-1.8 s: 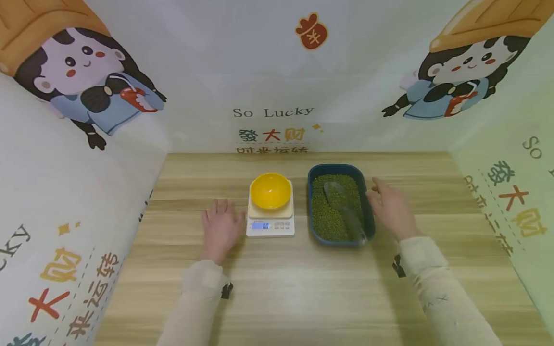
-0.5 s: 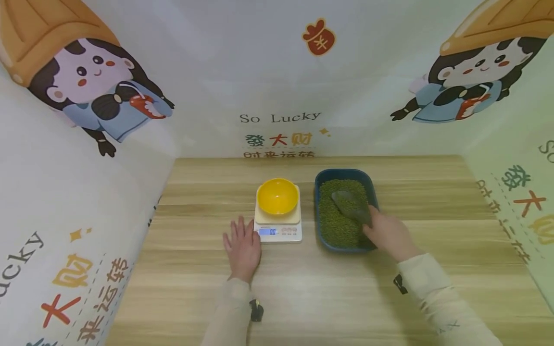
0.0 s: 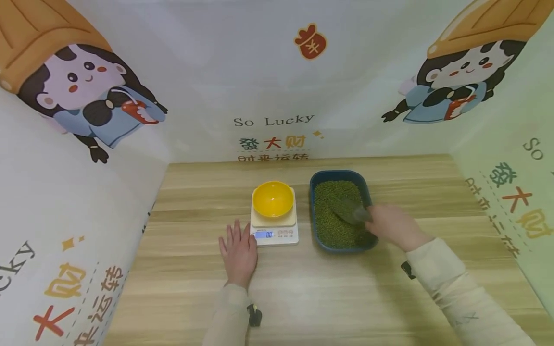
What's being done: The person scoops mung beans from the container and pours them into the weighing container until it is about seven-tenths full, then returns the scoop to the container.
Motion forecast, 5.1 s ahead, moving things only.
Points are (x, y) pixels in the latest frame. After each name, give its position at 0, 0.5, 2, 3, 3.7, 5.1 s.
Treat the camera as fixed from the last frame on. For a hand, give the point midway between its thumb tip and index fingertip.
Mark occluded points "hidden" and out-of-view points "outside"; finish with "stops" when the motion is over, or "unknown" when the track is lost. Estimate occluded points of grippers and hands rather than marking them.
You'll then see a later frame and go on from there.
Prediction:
clear plastic scoop: (351, 212) (366, 223) (333, 208) (333, 205) (330, 204) (330, 200)
right hand: (356, 220) (372, 227) (334, 214) stops

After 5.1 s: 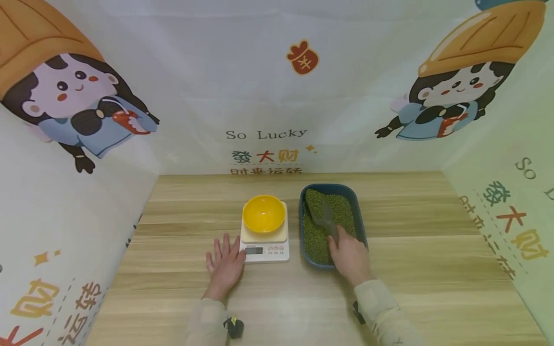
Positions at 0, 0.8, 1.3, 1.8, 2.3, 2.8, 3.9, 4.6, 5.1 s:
clear plastic scoop: (323, 214) (323, 215) (324, 214) (324, 209) (322, 209) (316, 208) (290, 214) stops
right hand: (323, 227) (323, 227) (324, 227) (324, 224) (324, 225) (319, 223) (301, 217) (296, 213) (298, 212)

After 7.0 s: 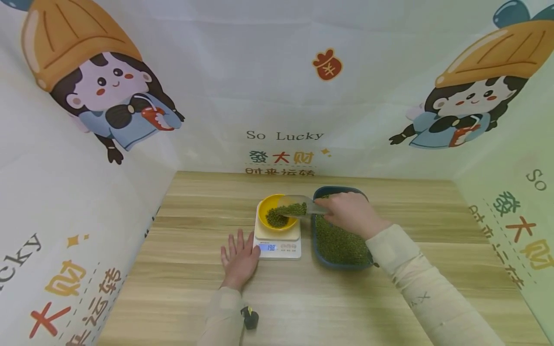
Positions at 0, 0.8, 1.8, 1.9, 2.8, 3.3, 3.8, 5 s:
clear plastic scoop: (299, 206) (300, 204) (313, 201) (320, 200) (363, 240) (359, 241) (350, 236) (332, 219)
right hand: (311, 206) (308, 207) (322, 205) (328, 205) (367, 235) (361, 245) (349, 241) (330, 224)

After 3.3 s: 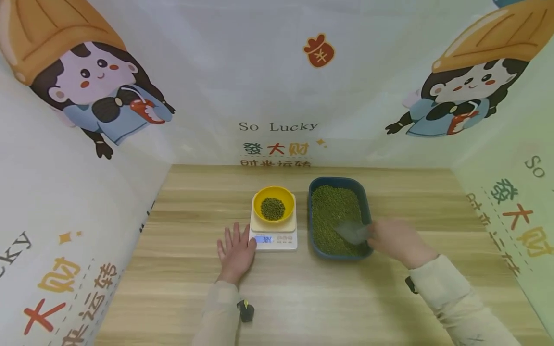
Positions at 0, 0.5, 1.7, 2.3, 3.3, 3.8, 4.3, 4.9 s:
clear plastic scoop: (355, 233) (346, 228) (328, 211) (327, 209) stops
right hand: (357, 237) (345, 233) (326, 216) stops

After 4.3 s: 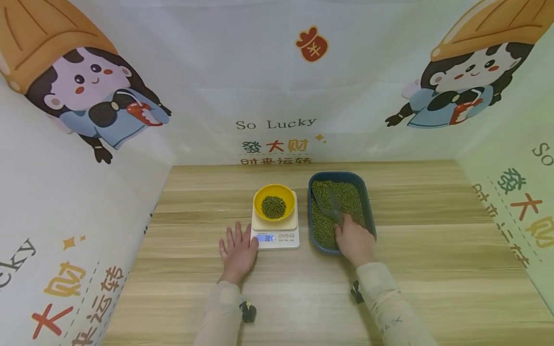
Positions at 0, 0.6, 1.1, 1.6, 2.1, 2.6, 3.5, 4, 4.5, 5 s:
clear plastic scoop: (329, 205) (329, 203) (330, 202) (330, 201) (330, 199) (330, 197) (332, 196) (330, 196) (321, 201) (318, 202)

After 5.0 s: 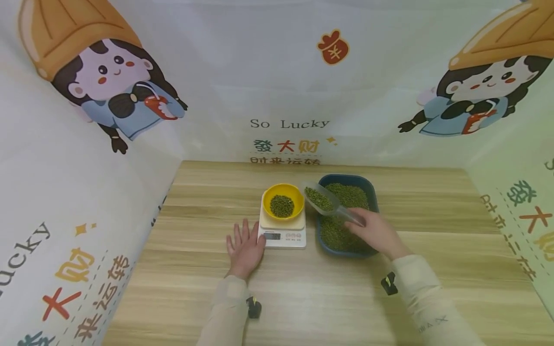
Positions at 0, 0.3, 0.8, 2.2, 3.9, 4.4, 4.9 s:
clear plastic scoop: (327, 203) (328, 203) (326, 197) (319, 195) (307, 192) stops
right hand: (333, 214) (336, 212) (336, 202) (329, 199) stops

